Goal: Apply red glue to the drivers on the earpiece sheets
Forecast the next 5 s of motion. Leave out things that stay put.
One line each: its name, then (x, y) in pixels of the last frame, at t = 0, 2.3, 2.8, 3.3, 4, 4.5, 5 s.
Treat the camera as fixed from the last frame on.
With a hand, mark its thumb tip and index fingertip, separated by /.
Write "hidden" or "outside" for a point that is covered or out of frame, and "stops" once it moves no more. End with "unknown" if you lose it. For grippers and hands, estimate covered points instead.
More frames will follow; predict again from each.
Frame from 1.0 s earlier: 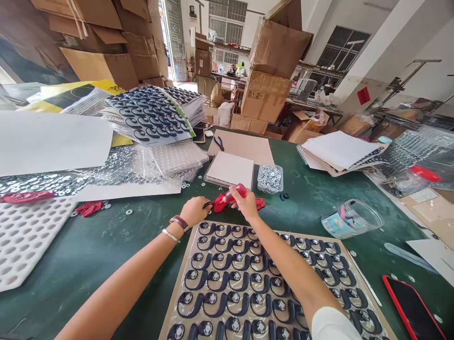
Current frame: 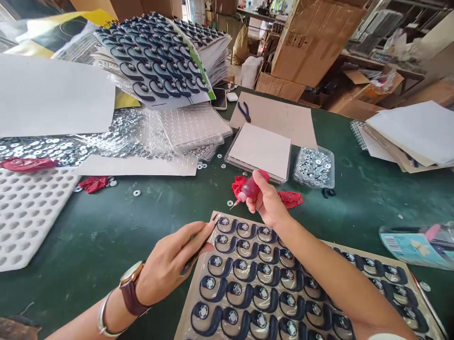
red glue bottle: (253, 186) hidden hidden hidden (250, 210) (244, 220) (251, 215)
black tweezers: (199, 251) (217, 237) (209, 231) (200, 224) (200, 278) (213, 280) (211, 280)
left hand: (203, 247)/(214, 226) (218, 248)/(225, 238) (215, 239)/(222, 232) (211, 223)/(217, 224) (212, 265)/(220, 256) (216, 281)/(224, 268) (214, 278)/(225, 265)

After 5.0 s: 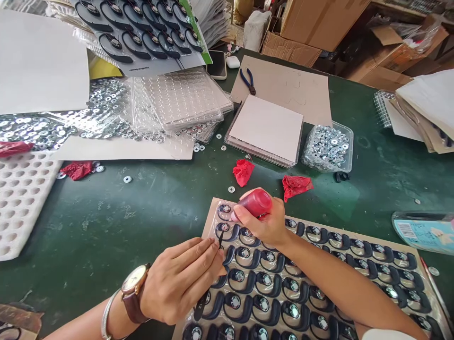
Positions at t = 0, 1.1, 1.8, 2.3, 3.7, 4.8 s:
red glue bottle: (254, 204) (249, 208) (247, 228) (245, 231) (245, 232) (237, 257)
black tweezers: (210, 274) (193, 254) (196, 310) (197, 311) (179, 290) outside
left hand: (213, 273)/(225, 258) (206, 245)/(217, 243) (209, 305)/(215, 290) (207, 305)/(217, 287) (199, 275)/(211, 271) (201, 339)/(209, 321)
right hand: (235, 208)/(241, 209) (231, 214)/(237, 217) (227, 239)/(233, 231) (224, 241)/(232, 233) (224, 241)/(231, 243) (214, 275)/(223, 255)

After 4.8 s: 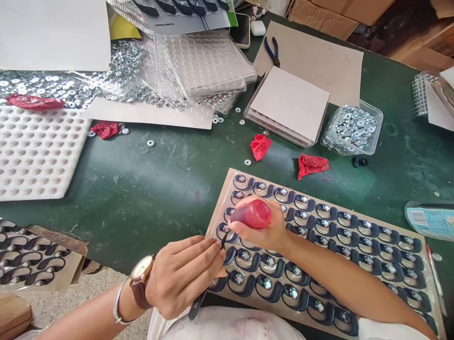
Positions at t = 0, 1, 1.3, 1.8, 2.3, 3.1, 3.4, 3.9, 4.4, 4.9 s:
red glue bottle: (252, 214) (256, 207) (258, 210) (254, 213) (258, 214) (266, 224) (285, 210) (296, 208) (321, 173) (286, 163)
black tweezers: (209, 275) (203, 263) (198, 258) (195, 239) (190, 256) (195, 309) (194, 277) (196, 241) (168, 243) (201, 242)
left hand: (218, 270)/(225, 259) (212, 256)/(224, 250) (213, 248)/(224, 245) (208, 235)/(215, 236) (202, 253)/(212, 251) (207, 305)/(215, 289) (210, 266)/(222, 258) (211, 239)/(216, 240) (182, 245)/(191, 235) (197, 260)/(204, 269)
right hand: (230, 226)/(238, 211) (236, 213)/(242, 215) (238, 215)/(243, 216) (234, 220)/(239, 221) (234, 232)/(241, 221) (248, 229)/(250, 226) (276, 205)/(266, 213) (288, 202)/(278, 211) (303, 169)/(297, 178) (236, 210)/(254, 224)

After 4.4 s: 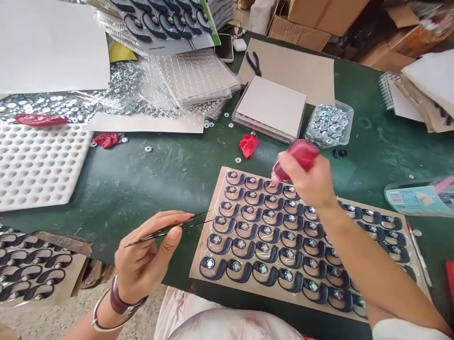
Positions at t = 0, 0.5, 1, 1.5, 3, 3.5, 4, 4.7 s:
red glue bottle: (296, 160) (269, 156) (269, 156) (269, 156) hidden (255, 198) (241, 221) (240, 223)
black tweezers: (167, 230) (197, 228) hidden hidden (150, 267) (192, 297) (195, 294) (196, 291)
left hand: (180, 231)/(187, 221) (194, 245)/(199, 249) (211, 239)/(212, 220) (212, 239)/(215, 222) (164, 266)/(165, 261) (196, 296)/(205, 282) (203, 293)/(209, 278) (203, 289)/(210, 277)
right hand: (279, 157)/(278, 167) (226, 197)/(244, 211) (245, 232)/(240, 223) (245, 232)/(238, 224) (251, 159)/(238, 161) (248, 187)/(244, 202) (223, 228)/(228, 220) (221, 230)/(227, 221)

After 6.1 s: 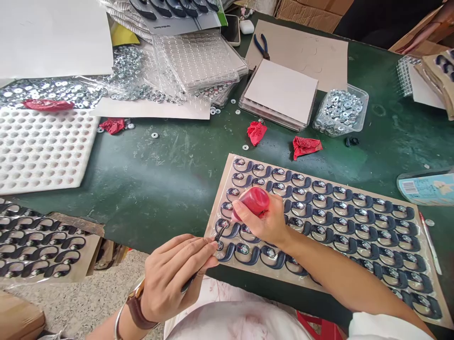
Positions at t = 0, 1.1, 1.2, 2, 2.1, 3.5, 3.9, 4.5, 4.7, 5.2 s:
red glue bottle: (252, 204) (246, 213) (251, 207) (242, 236) (243, 234) (246, 235) (246, 233) (280, 247) (278, 244) (280, 240)
black tweezers: (202, 260) (190, 233) (192, 243) (196, 307) (196, 307) (186, 280) (180, 270) (234, 308) stops
left hand: (209, 256)/(217, 249) (202, 229)/(209, 232) (200, 242)/(207, 242) (206, 305)/(212, 291) (206, 305)/(212, 290) (194, 274)/(202, 272) (190, 266)/(198, 269) (245, 307)/(247, 295) stops
right hand: (234, 205)/(240, 211) (227, 221)/(235, 213) (230, 220)/(237, 214) (221, 246)/(229, 235) (222, 244)/(230, 235) (225, 243)/(230, 235) (226, 249)/(233, 238) (261, 254)/(264, 238) (259, 251)/(263, 242) (263, 243)/(267, 233)

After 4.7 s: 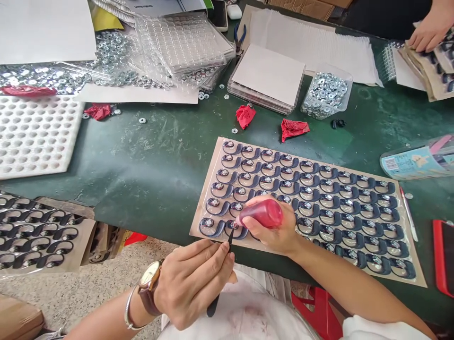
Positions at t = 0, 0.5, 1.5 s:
black tweezers: (221, 271) (220, 271) (211, 246)
left hand: (230, 271)/(233, 261) (229, 271)/(232, 259) (219, 244)/(229, 241)
right hand: (244, 220)/(248, 213) (247, 213)/(252, 206) (250, 214)/(255, 216)

